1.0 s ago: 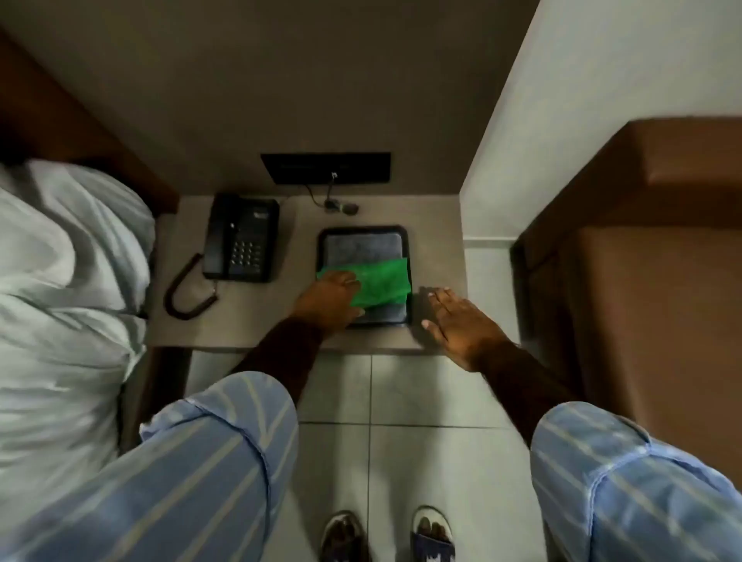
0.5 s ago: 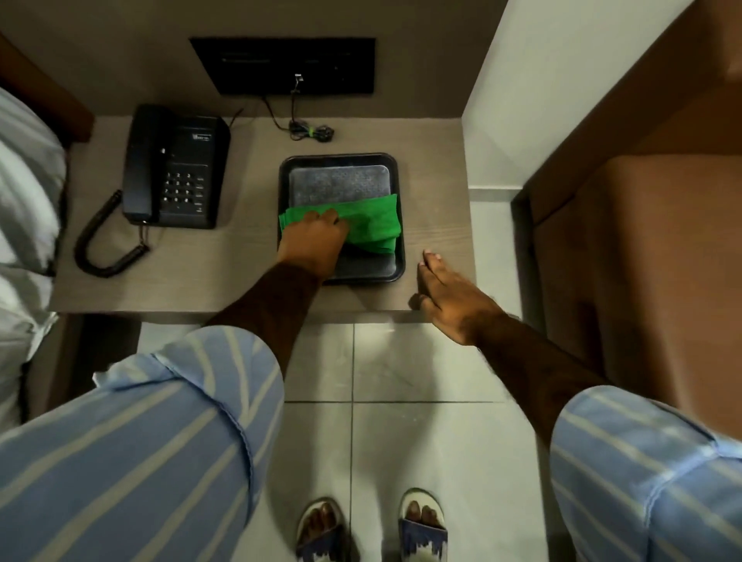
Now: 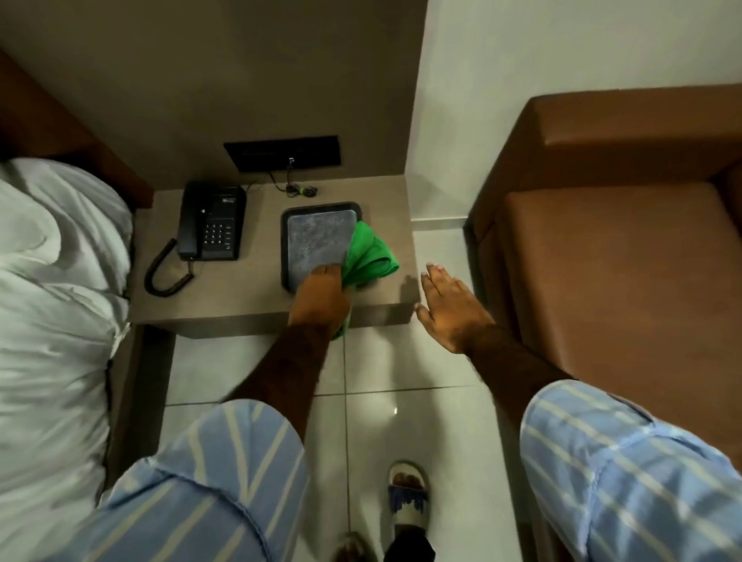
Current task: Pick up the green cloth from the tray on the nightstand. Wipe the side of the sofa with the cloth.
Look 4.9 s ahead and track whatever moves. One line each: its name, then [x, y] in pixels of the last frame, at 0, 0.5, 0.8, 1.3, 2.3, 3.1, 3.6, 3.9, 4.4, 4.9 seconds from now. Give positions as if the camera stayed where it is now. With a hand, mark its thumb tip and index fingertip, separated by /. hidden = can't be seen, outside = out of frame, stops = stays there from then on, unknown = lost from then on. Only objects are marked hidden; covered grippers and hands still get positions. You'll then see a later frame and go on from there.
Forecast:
green cloth: [362, 264] [440, 388] [479, 441] [496, 418] [523, 453] [536, 553] [541, 553] [530, 516] [514, 463] [523, 468]
left hand: [349, 284]/[339, 273] [425, 414]/[418, 408] [479, 461]/[470, 457] [499, 426]/[493, 419] [534, 474]/[529, 465] outside outside unknown
right hand: [416, 302]/[425, 269] [520, 430]/[537, 388] [562, 454]/[583, 418] [569, 450]/[586, 416] stops

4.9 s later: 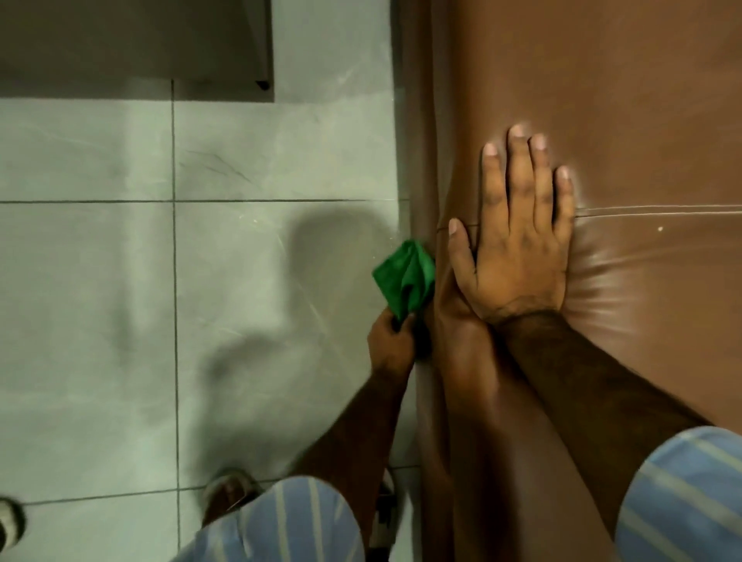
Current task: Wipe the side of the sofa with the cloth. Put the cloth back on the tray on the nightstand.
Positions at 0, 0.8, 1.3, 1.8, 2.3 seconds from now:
green cloth: [407, 284] [399, 356] outside outside outside
left hand: [415, 316]/[415, 313] [396, 381]/[399, 371] outside outside outside
right hand: [461, 214]/[506, 139] [448, 232]/[510, 148] outside outside outside

